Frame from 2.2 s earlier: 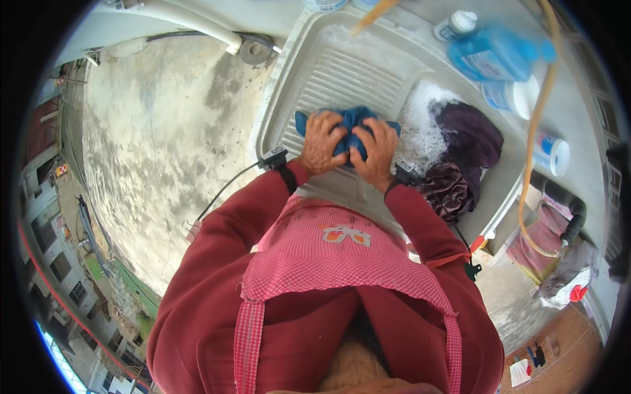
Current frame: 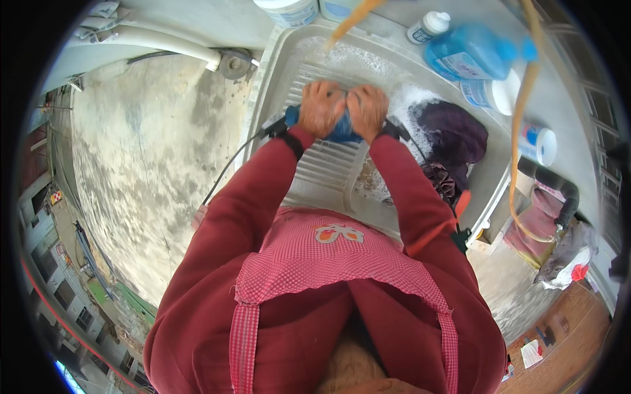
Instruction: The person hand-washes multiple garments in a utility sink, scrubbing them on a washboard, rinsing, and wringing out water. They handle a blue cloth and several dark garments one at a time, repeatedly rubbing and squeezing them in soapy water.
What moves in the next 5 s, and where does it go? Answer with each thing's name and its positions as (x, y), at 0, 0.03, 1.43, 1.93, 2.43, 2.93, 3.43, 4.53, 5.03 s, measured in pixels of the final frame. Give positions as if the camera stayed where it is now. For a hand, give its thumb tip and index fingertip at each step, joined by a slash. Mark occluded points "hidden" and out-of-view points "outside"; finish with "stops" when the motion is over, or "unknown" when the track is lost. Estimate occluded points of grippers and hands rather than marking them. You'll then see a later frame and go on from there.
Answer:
blue cloth: (338, 120) (340, 113) (340, 124) (344, 125) (351, 126) (416, 143) (391, 145) (399, 151) (390, 147)
left hand: (346, 115)/(341, 99) (347, 96)/(342, 83) (343, 122)/(341, 115) (344, 108)/(342, 107) (331, 120)/(337, 98) (362, 136)/(365, 137) (326, 147)/(333, 113) stops
right hand: (345, 111)/(347, 98) (347, 93)/(351, 83) (353, 122)/(352, 120) (354, 110)/(352, 111) (382, 128)/(379, 119) (448, 163)/(453, 159) (396, 164)/(398, 146) (427, 144)/(430, 137) (399, 153)/(407, 143)

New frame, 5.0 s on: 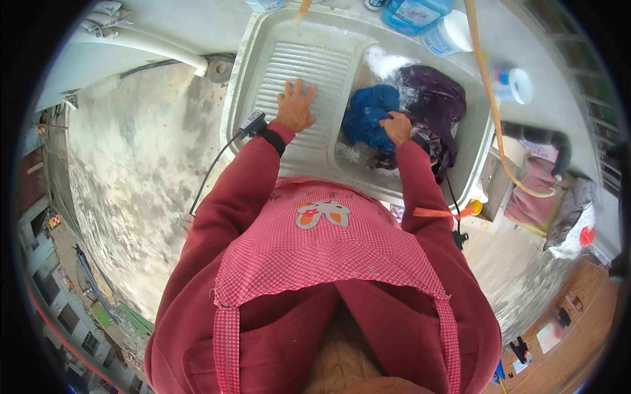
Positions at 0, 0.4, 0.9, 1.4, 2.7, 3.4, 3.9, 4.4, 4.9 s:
blue cloth: (371, 116) (349, 85) (313, 87) (310, 88) (312, 83) (307, 81) (305, 79) (308, 82) (308, 85)
left hand: (311, 119)/(315, 86) (282, 44)/(293, 42) (312, 74)/(303, 63) (311, 69)/(313, 53) (307, 86)/(302, 75) (308, 61)/(305, 58) (305, 52)/(299, 49) (306, 60)/(300, 51) (310, 66)/(306, 59)
right hand: (379, 120)/(387, 111) (377, 88)/(366, 71) (322, 68)/(330, 63) (314, 68)/(327, 58) (310, 83)/(314, 72) (315, 58)/(320, 51) (316, 51)/(322, 46) (320, 56)/(324, 50) (319, 63)/(323, 60)

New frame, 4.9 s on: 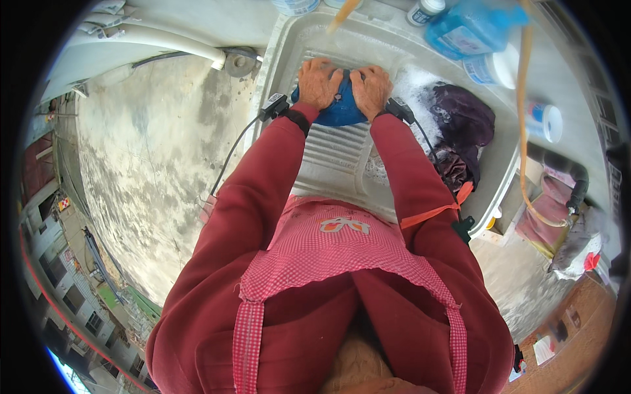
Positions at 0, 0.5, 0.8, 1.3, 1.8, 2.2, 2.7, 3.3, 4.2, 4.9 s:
blue cloth: (339, 100) (343, 129) (343, 127) (344, 127) (362, 125) (460, 248) (423, 240) (412, 227) stops
dark maroon-brown garment: (453, 167) (453, 167) (453, 167) (453, 167) (453, 167) (453, 167) (453, 167) (453, 167) (459, 190) (422, 156)
left hand: (342, 79)/(337, 70) (343, 129)/(341, 112) (343, 120)/(339, 113) (342, 103)/(340, 105) (367, 78)/(364, 94) (418, 164)/(410, 162) (367, 191)/(362, 182) (364, 182)/(357, 175) (394, 168)/(403, 130) (398, 135)/(408, 130)
right hand: (352, 76)/(356, 72) (348, 127)/(348, 121) (349, 119)/(349, 117) (350, 108)/(350, 108) (373, 137)/(378, 119) (453, 273)/(455, 255) (432, 246)/(425, 246) (454, 248)/(455, 254) (481, 180)/(481, 171) (465, 175)/(478, 164)

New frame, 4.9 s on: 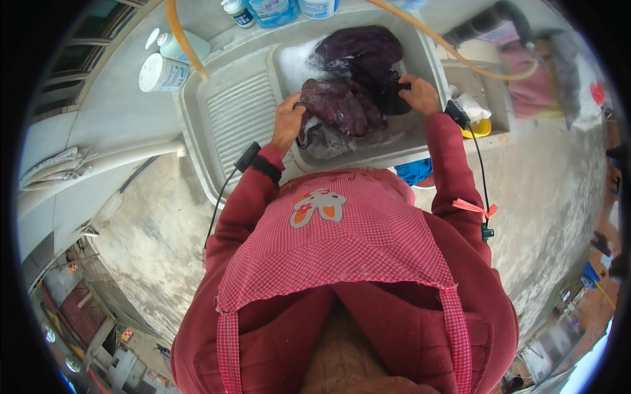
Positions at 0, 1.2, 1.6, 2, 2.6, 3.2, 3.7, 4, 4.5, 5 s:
dark maroon-brown garment: (340, 106) (272, 104) (264, 123) (260, 106) (233, 114) (256, 132) (257, 132) (249, 121) (253, 117) (249, 113)
left hand: (302, 106)/(308, 97) (268, 108)/(255, 96) (261, 140)/(244, 133) (228, 110)/(220, 105) (206, 79)/(211, 75) (254, 124)/(243, 120) (257, 130)/(242, 120) (240, 114)/(232, 111) (241, 107)/(237, 104) (239, 105)/(229, 104)
right hand: (396, 93)/(401, 76) (271, 87)/(285, 78) (251, 138)/(241, 127) (304, 98)/(302, 77) (238, 107)/(221, 104) (256, 122)/(252, 112) (258, 128)/(245, 115) (244, 111)/(241, 100) (243, 105)/(242, 94) (243, 101)/(241, 91)

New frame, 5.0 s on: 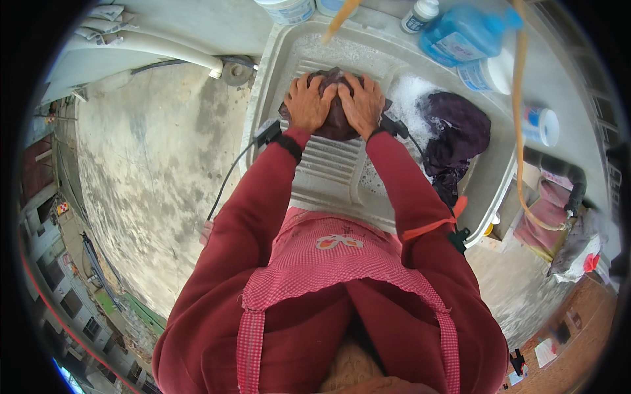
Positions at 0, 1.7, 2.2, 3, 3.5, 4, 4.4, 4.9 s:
dark maroon-brown garment: (334, 104) (334, 135) (334, 137) (339, 116) (339, 116) (336, 119) (335, 120) (385, 139)
left hand: (333, 91)/(322, 79) (335, 122)/(331, 116) (337, 145)/(334, 128) (339, 91)/(337, 81) (338, 84)/(329, 77) (337, 88)/(331, 79) (337, 103)/(332, 94) (381, 106)/(371, 96)
right hand: (340, 90)/(344, 78) (337, 124)/(337, 119) (339, 141)/(340, 127) (346, 88)/(347, 78) (347, 81)/(349, 73) (346, 85)/(347, 78) (341, 99)/(343, 91) (427, 139)/(431, 133)

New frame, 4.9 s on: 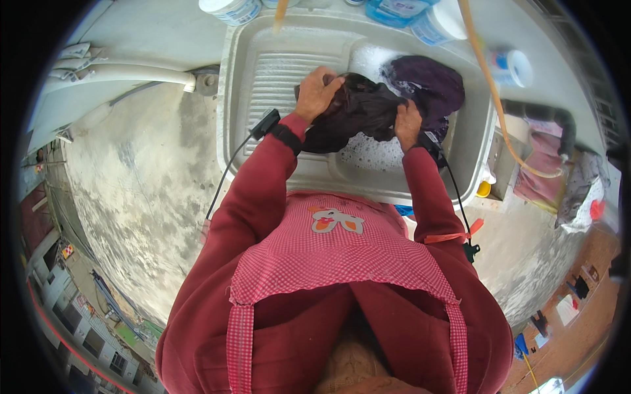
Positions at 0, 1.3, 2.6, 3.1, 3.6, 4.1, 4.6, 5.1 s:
dark maroon-brown garment: (355, 111) (400, 130) (316, 77) (310, 82) (305, 87) (305, 84) (304, 78) (306, 92)
left hand: (343, 79)/(331, 72) (344, 134)/(344, 90) (275, 97)/(273, 69) (315, 76)/(304, 59) (299, 66)/(288, 57) (308, 81)/(297, 63) (305, 76)/(291, 60) (305, 84)/(298, 71)
right hand: (398, 105)/(402, 98) (438, 124)/(427, 118) (350, 72)/(342, 61) (327, 60)/(333, 59) (302, 59)/(313, 51) (305, 76)/(312, 58) (301, 73)/(309, 55) (309, 85)/(313, 71)

